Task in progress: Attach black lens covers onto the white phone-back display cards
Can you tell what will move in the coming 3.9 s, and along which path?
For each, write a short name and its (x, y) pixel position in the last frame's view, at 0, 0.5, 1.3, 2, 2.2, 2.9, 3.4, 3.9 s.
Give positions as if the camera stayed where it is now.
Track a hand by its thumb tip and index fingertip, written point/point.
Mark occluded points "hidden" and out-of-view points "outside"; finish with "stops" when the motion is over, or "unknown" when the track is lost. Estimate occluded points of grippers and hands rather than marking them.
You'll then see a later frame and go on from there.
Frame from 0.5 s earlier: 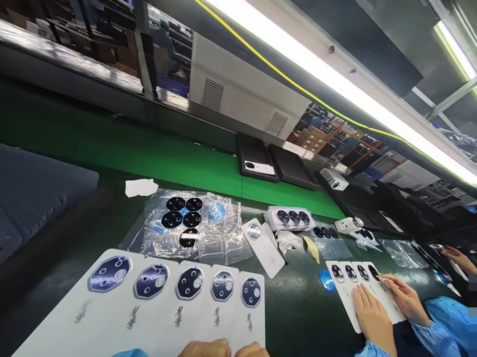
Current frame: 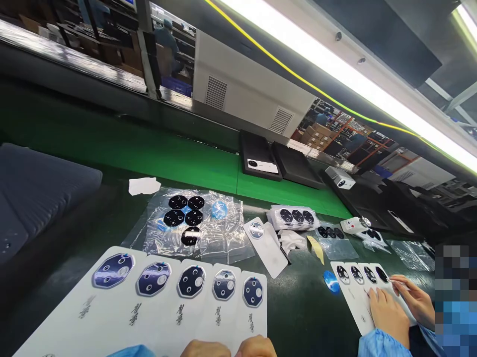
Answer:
small black piece: hidden (249, 310) (238, 290) (223, 292) (226, 291) (223, 290) (222, 291) (242, 289)
right hand: (362, 288)/(363, 293) (256, 304)/(258, 300) (239, 288)/(237, 285) (235, 286)/(225, 286) (235, 283)/(225, 289) (231, 285)/(222, 293) (230, 287)/(222, 295) (244, 282)/(244, 274)

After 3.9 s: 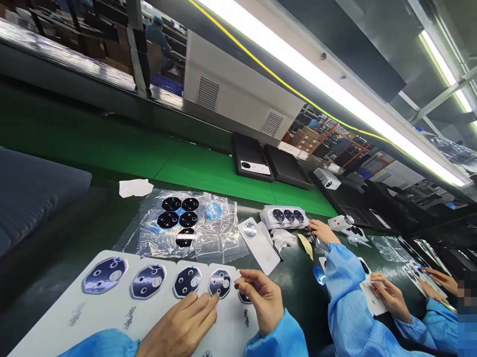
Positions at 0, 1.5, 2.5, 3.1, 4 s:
small black piece: (237, 286) (230, 285) (213, 281) stops
left hand: (205, 311)/(216, 311) (200, 303)/(211, 298) (200, 303)/(212, 297) (194, 302)/(212, 298) (198, 304)/(213, 301)
right hand: (239, 279)/(238, 271) (230, 289)/(229, 283) (222, 268)/(215, 277) (219, 269)/(214, 276) (215, 265)/(215, 277)

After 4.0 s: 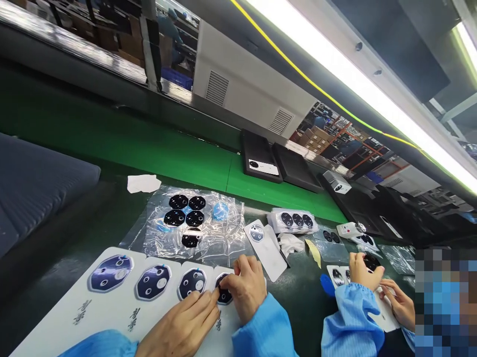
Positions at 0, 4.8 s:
left hand: (204, 312)/(218, 308) (166, 329)/(182, 325)

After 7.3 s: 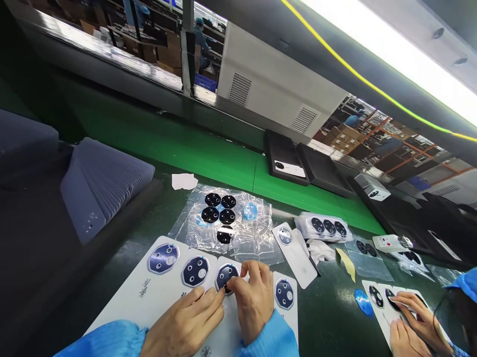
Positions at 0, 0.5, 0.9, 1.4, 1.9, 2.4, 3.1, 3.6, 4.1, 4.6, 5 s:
small black piece: (227, 288) (227, 287) (228, 286) (231, 283) (259, 284) (263, 312) (251, 290) (226, 278) (226, 273) (223, 274) (227, 273)
left hand: (212, 309)/(225, 303) (212, 309)/(224, 303) (216, 311)/(226, 304) (215, 312)/(226, 307) (214, 311)/(224, 307) (211, 304)/(221, 298) (210, 299)/(220, 294) (207, 299)/(221, 294) (203, 296)/(220, 294) (202, 297)/(220, 295) (204, 300)/(220, 297)
right hand: (241, 272)/(229, 285) (238, 272)/(229, 285) (237, 268)/(231, 283) (233, 268)/(229, 282) (268, 293)/(257, 285) (270, 304)/(254, 317) (253, 290)/(251, 294) (238, 269)/(226, 277) (238, 260)/(227, 270) (229, 259)/(225, 273) (228, 259)/(227, 273)

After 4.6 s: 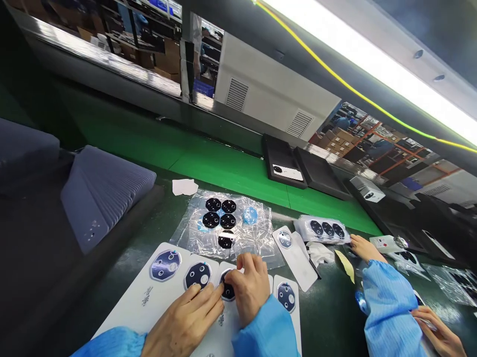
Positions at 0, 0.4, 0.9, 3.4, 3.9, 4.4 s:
small black piece: (225, 281) (229, 279) (228, 279) (213, 304) (193, 285) (192, 284)
left hand: (206, 304)/(223, 301) (209, 307)/(224, 303) (208, 306)/(223, 304) (175, 313)/(191, 303) (172, 313)/(192, 301) (167, 312)/(189, 303)
right hand: (231, 265)/(227, 279) (230, 265)/(229, 279) (226, 266)/(228, 280) (212, 300)/(208, 298) (207, 272)/(194, 285) (205, 267)/(196, 279)

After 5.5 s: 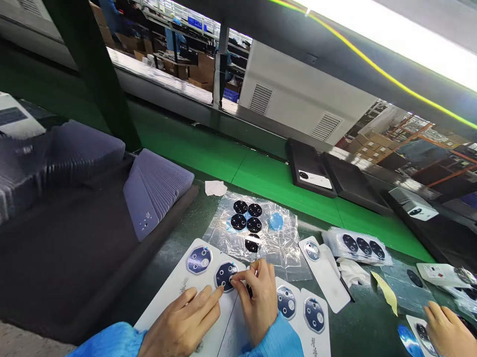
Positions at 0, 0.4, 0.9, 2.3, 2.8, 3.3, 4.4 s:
small black piece: (231, 281) (222, 284) (229, 280) hidden hidden (244, 291) (219, 272)
left hand: (208, 308)/(221, 302) (207, 309)/(221, 303) (208, 309)/(220, 303) (208, 300)/(216, 298) (211, 292)/(219, 290) (211, 290)/(221, 287) (204, 291)/(218, 289)
right hand: (239, 275)/(234, 279) (231, 274)/(225, 283) (233, 271)/(228, 282) unknown

